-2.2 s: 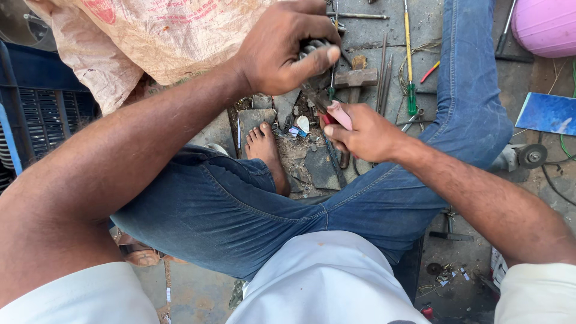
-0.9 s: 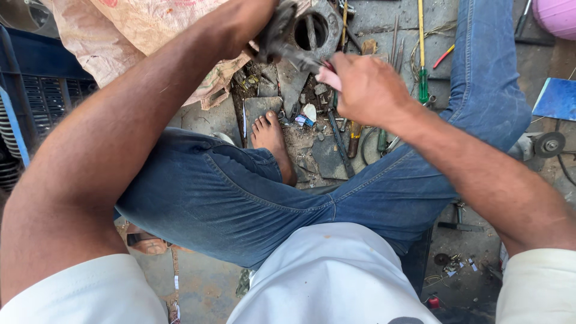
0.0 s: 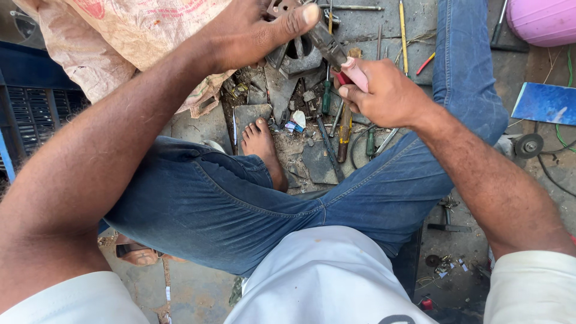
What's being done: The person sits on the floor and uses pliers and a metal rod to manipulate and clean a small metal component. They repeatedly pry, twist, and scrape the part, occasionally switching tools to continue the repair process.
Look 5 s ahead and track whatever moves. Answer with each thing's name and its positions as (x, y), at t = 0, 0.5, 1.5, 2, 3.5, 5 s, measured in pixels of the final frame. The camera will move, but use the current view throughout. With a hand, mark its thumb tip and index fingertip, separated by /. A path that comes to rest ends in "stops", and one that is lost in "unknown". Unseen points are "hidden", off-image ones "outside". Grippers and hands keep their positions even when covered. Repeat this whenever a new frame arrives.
round metal component with rusty bracket: (290, 16) (275, 46) (290, 26) (291, 25) (294, 16) (300, 35)
pliers with pink and red handles: (338, 59) (336, 60) (331, 73) (339, 65) (330, 69) (355, 55)
left hand: (312, 25)/(299, 2) (310, 2)/(295, 51) (309, 7)/(299, 5) (304, 65)/(314, 1) (319, 22)/(295, 25) (304, 48)/(308, 19)
right hand: (342, 90)/(348, 92) (350, 92)/(352, 89) (346, 95)/(344, 85) (348, 99)/(351, 102) (341, 87)/(339, 76) (374, 75)/(374, 64)

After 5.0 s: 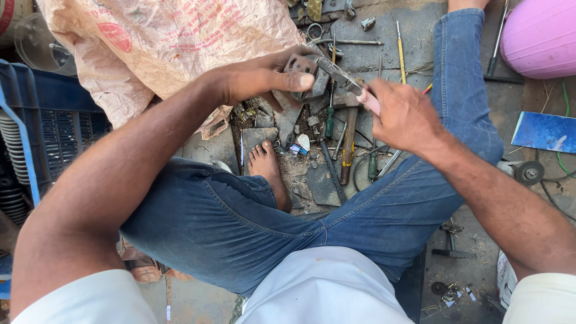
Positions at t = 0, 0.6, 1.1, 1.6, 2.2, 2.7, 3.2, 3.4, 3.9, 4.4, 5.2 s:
round metal component with rusty bracket: (304, 72) (293, 85) (300, 61) (289, 71) (327, 32) (329, 36) (294, 63) (275, 52) (277, 55) (273, 58) (267, 77)
pliers with pink and red handles: (355, 88) (347, 92) (333, 114) (327, 96) (352, 83) (355, 90) (347, 98) (356, 87) (364, 97) (347, 98) (340, 115)
left hand: (307, 85)/(312, 57) (311, 49)/(302, 76) (318, 84)/(317, 42) (294, 35)/(295, 67) (283, 34)/(309, 57) (277, 28)/(322, 37) (309, 86)/(320, 49) (287, 16)/(291, 60) (275, 9)/(289, 65) (278, 18)/(286, 67) (354, 24)/(340, 60)
right hand: (373, 106)/(372, 96) (362, 96)/(369, 85) (336, 139)/(340, 142) (349, 109)/(351, 96) (355, 115)/(357, 116) (352, 124)/(353, 130) (350, 130)/(347, 129) (375, 108)/(374, 94) (372, 120)/(370, 103) (359, 130)/(353, 119) (350, 126)/(344, 115)

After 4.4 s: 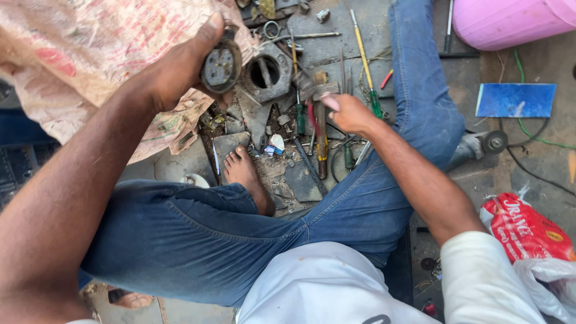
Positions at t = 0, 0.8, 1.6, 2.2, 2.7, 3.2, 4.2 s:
round metal component with rusty bracket: (220, 67) (218, 86) (222, 68) (218, 82) (222, 81) (221, 80) (231, 90)
pliers with pink and red handles: (311, 92) (308, 109) (308, 99) stops
small silver metal disc: (219, 67) hidden (222, 68) (217, 82) (221, 83) (220, 80) hidden
left hand: (213, 26)/(237, 73) (294, 20)/(292, 56) (260, 35)/(254, 56) (225, 50)/(221, 64) (225, 52)/(222, 63) (224, 53)/(220, 65) (246, 68)/(225, 74)
right hand: (328, 121)/(321, 110) (321, 117)/(314, 108) outside outside outside outside (338, 313)/(344, 299)

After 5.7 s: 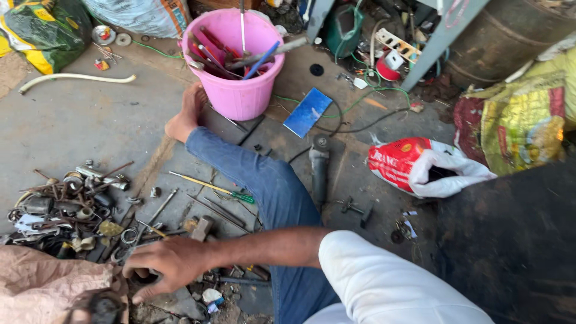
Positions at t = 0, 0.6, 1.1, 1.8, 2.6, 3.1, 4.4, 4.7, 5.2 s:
round metal component with rusty bracket: (97, 308) (130, 309) (137, 275) (84, 307) (81, 316) (75, 318) (79, 321) (74, 323) (87, 316)
small silver metal disc: hidden (132, 308) (132, 273) (65, 321) outside hidden hidden hidden outside
left hand: (130, 269)/(131, 276) (136, 262)/(138, 262) (107, 273)/(116, 259) outside/(67, 279) outside/(64, 288) outside/(67, 293) outside/(75, 292) outside/(68, 293) outside/(72, 296)
right hand: (145, 301)/(134, 276) (136, 292)/(136, 284) (164, 244)/(157, 244) (164, 252)/(152, 256) (102, 302)/(85, 297) (100, 301)/(87, 298) outside/(84, 313) outside/(94, 311) outside/(85, 314)

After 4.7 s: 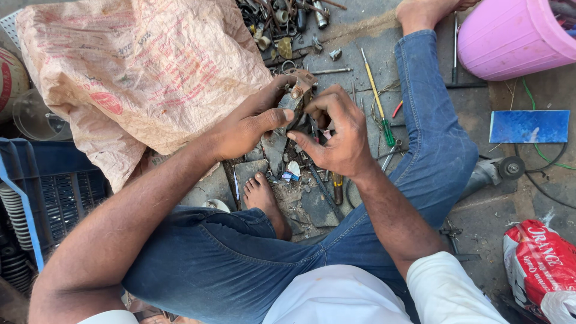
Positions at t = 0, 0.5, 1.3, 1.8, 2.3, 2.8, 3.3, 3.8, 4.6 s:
round metal component with rusty bracket: (292, 103) (287, 105) (281, 105) (277, 99) (159, 55) (216, 69) (252, 91) (267, 108) (281, 109)
small silver metal disc: hidden (304, 114) (294, 125) (283, 126) (289, 92) (293, 66) (272, 19) stops
left hand: (291, 114)/(303, 77) (284, 110)/(285, 78) (296, 95)/(295, 104) (290, 87)/(283, 105) (117, 28)/(146, 9) (192, 37)/(224, 52) (229, 60)/(255, 70) (248, 71)/(272, 82) (294, 143)/(289, 88)
right hand: (287, 136)/(309, 111) (303, 123)/(311, 108) (297, 124)/(302, 118) (297, 129)/(300, 122) (291, 182)/(290, 173) (333, 93)/(337, 83) (304, 158)/(304, 143) (304, 135)/(303, 117) (302, 112)/(299, 85)

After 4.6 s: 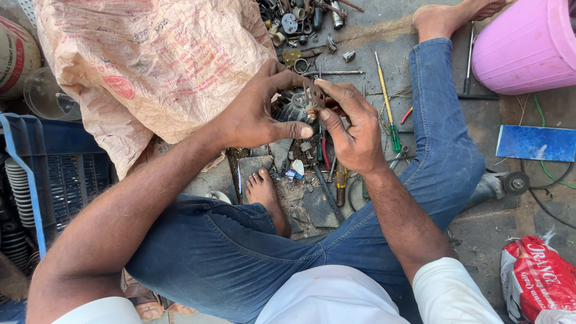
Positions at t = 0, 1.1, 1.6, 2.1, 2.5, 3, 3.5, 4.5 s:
round metal component with rusty bracket: (299, 105) (258, 92) (263, 93) (272, 93) (292, 93) (305, 84) (282, 76) (275, 81)
T-handle socket wrench: (469, 68) (469, 68) (469, 68) (469, 68) (467, 68) (466, 65) (491, 70) (406, 137)
left hand: (309, 140)/(308, 85) (274, 96)/(270, 84) (278, 78)/(269, 79) (289, 85)/(277, 90) (310, 92)/(292, 96) (316, 85)/(305, 82) (303, 96)/(291, 85) (307, 116)/(302, 91)
right hand: (320, 110)/(319, 82) (358, 130)/(367, 116) (569, 52)/outside (552, 58)/(559, 53) (466, 93)/(463, 80) (465, 93)/(477, 84) (501, 124)/(511, 115) (458, 177)/(450, 175)

